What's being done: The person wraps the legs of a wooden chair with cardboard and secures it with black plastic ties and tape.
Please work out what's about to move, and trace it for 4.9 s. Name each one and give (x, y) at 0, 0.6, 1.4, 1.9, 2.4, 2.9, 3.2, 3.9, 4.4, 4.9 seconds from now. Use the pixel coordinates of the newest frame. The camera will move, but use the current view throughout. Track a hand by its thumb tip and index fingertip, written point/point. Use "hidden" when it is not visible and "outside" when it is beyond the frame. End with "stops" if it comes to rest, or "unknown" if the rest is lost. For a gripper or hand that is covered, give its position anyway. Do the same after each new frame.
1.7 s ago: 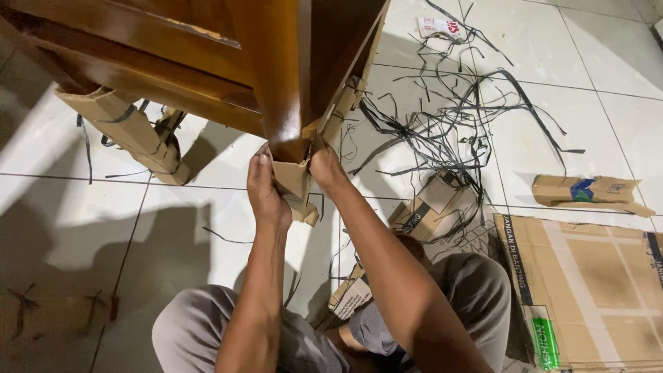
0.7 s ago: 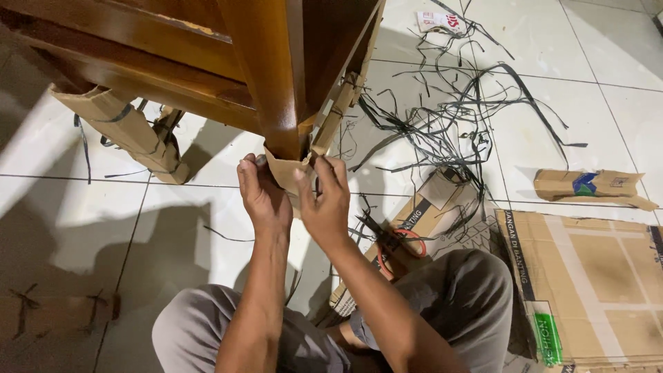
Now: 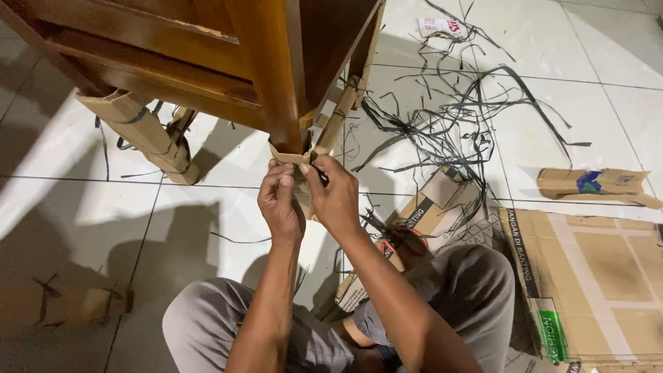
short black plastic tie: (300, 176) (305, 173) (309, 172) (304, 173) (304, 170) (303, 166) (303, 167) (288, 169) stops
left hand: (287, 174)/(291, 176) (298, 172)/(296, 168) (295, 169)/(297, 169) (297, 173)/(299, 173) (301, 173)/(301, 173) (306, 174)/(308, 178) (306, 174)/(307, 179) (303, 182)/(309, 189) (295, 183)/(282, 184) (285, 170)/(273, 173)
right hand: (303, 167)/(310, 166) (310, 178)/(309, 166) (318, 178)/(313, 173) (312, 183)/(307, 185) (309, 183)/(308, 187) (314, 187)/(303, 184) (313, 186)/(304, 188) (294, 170)/(299, 174) (297, 170)/(301, 174) (302, 169)/(298, 171)

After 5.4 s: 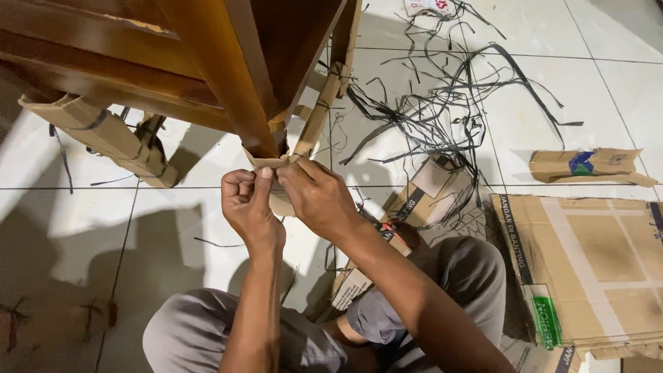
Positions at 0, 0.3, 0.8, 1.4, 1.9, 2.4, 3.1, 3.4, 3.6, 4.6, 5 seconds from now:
short black plastic tie: (271, 172) (272, 172) (277, 171) (272, 171) (278, 172) (286, 170) (289, 172) (290, 168) (288, 166) (285, 168) (290, 164)
left hand: (266, 171)/(252, 179) (251, 175)/(250, 181) (272, 171)/(275, 175) (268, 174)/(272, 174) (277, 178)/(278, 175) (280, 174)/(288, 183) (277, 175)/(284, 185) (277, 174)/(285, 185) (276, 175)/(285, 184) (275, 169)/(284, 183) (278, 169)/(285, 182)
right hand: (283, 175)/(280, 177) (281, 172)/(278, 171) (281, 173)/(280, 174) (277, 174)/(274, 173) (288, 174)/(285, 174) (295, 170)/(296, 170) (296, 159)/(299, 165) (304, 156)/(299, 156) (297, 166)/(294, 157) (302, 176)/(295, 184) (303, 158)/(304, 172)

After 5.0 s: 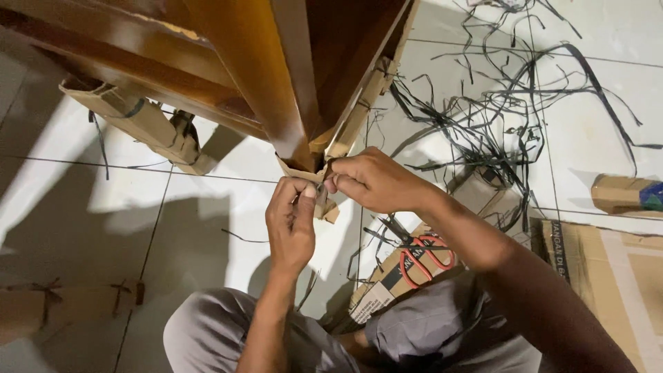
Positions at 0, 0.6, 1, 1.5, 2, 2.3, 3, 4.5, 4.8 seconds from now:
short black plastic tie: (322, 180) (322, 174) (321, 176) (317, 179) (314, 185) stops
left hand: (309, 185)/(315, 200) (311, 193)/(313, 201) (306, 196)/(303, 209) (300, 192)/(300, 202) (304, 191)/(303, 201) (301, 191)/(303, 202) (303, 193)/(304, 204) (309, 202)/(311, 198) (299, 187)/(305, 182)
right hand: (337, 175)/(336, 190) (340, 178)/(348, 193) (334, 185)/(335, 193) (339, 182)/(329, 190) (335, 193)/(322, 201) (330, 183)/(323, 189) (325, 185)/(320, 186) stops

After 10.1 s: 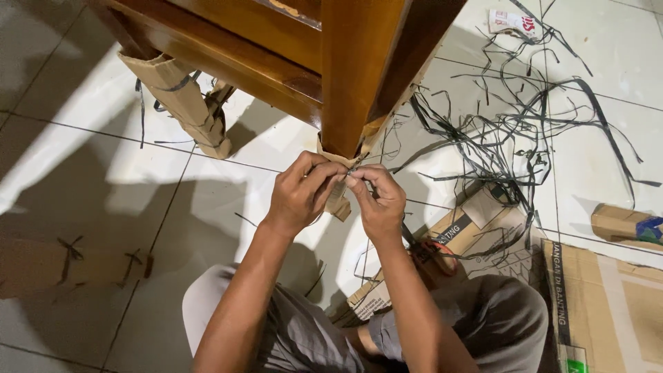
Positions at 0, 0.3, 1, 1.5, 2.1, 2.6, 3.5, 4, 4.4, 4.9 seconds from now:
right hand: (351, 178)/(354, 175) (352, 177)/(353, 175) (350, 176)/(352, 173) (349, 179)/(350, 177) (349, 179)/(350, 177) (356, 175)/(352, 176) (358, 188)/(353, 193) (354, 193)/(350, 195) (355, 195)/(352, 194) (351, 190)/(350, 190)

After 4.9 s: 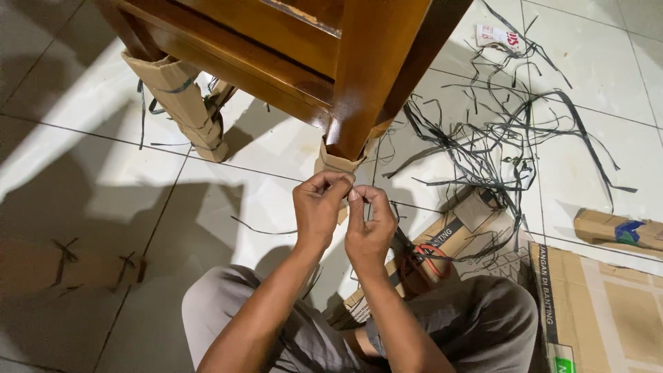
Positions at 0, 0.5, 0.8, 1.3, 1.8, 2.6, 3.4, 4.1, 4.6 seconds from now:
tangle of black plastic ties: (491, 146) (491, 146) (491, 146) (491, 146) (502, 149) (522, 153) (492, 153) (497, 149) (517, 150)
left hand: (350, 181)/(350, 176) (348, 181)/(348, 179) (350, 182)/(348, 180) (397, 247)/(399, 243) (399, 262)/(401, 259) (413, 251)/(404, 220) (466, 321)/(472, 291) (447, 296)/(448, 269) (427, 269)/(434, 258)
right hand: (355, 191)/(354, 191) (348, 196)/(349, 196) (349, 245)/(344, 245) (434, 257)/(431, 259) (462, 205)/(458, 203) (422, 241)/(419, 241) (442, 204)/(448, 196) (528, 214)/(527, 195) (473, 223)/(474, 215)

